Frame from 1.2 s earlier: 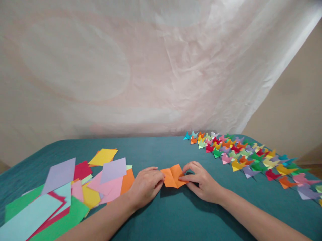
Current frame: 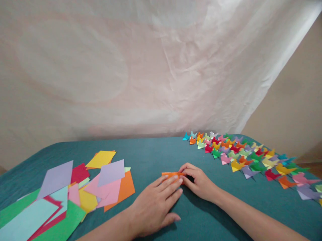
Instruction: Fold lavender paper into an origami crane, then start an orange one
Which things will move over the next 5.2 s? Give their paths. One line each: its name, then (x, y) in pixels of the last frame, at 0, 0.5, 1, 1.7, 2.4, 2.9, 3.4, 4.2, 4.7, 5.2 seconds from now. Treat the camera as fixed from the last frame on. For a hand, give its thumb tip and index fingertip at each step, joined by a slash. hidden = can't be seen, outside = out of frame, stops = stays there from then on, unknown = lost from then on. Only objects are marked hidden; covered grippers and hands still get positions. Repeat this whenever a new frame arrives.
left hand: (180, 222)/(185, 194) (180, 223)/(182, 186) stops
right hand: (182, 177)/(182, 183) (182, 176)/(182, 178) (182, 175)/(178, 176) (183, 175)/(181, 175) (186, 172)/(183, 173) (186, 174)/(178, 175) (182, 180)/(178, 175) (182, 181)/(176, 175) (182, 181)/(177, 175) (185, 186)/(172, 185)

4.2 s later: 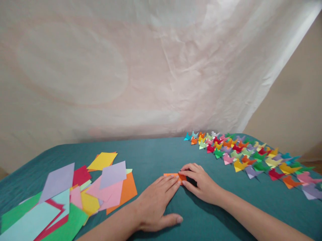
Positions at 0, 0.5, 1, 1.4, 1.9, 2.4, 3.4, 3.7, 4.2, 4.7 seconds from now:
left hand: (183, 226)/(183, 185) (175, 200)/(177, 180) (171, 198)/(178, 180) (172, 200)/(177, 180) (172, 201)/(177, 181) (172, 201)/(178, 180) (172, 202)/(181, 186) (173, 199)/(177, 188) (171, 197)/(167, 190) (169, 190)/(166, 193)
right hand: (185, 182)/(179, 176) (185, 182)/(179, 176) (187, 187)/(174, 186) (184, 188)/(174, 186) (187, 187)/(184, 188) (191, 187)/(192, 191) (184, 188)/(179, 186) (184, 187)/(180, 186) (184, 187)/(181, 186) (189, 185)/(188, 190)

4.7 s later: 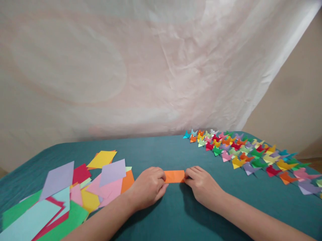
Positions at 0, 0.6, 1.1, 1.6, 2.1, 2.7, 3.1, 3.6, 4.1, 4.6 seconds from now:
orange origami paper: (175, 177) (174, 176) (175, 180) (179, 172) (182, 178) (182, 176) (181, 177) (180, 176) (181, 177) (182, 174)
left hand: (168, 186)/(165, 189) (167, 183)/(168, 167) (167, 183)/(167, 162) (175, 171)/(168, 158) (176, 170)/(171, 158) (178, 174)/(177, 168) (178, 172)/(178, 168) (176, 171)/(178, 167) (177, 172)/(180, 168) (178, 177)/(180, 171)
right hand: (187, 181)/(187, 186) (183, 182)/(178, 169) (185, 177)/(180, 174) (189, 174)/(187, 165) (186, 174)/(187, 169) (188, 172)/(187, 171) (190, 171)/(186, 168) (189, 175)/(185, 170) stops

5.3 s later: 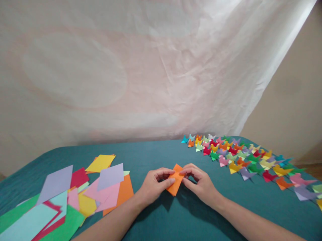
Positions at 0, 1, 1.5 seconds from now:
left hand: (175, 180)/(175, 174) (175, 181)/(177, 181) (176, 182)/(177, 180)

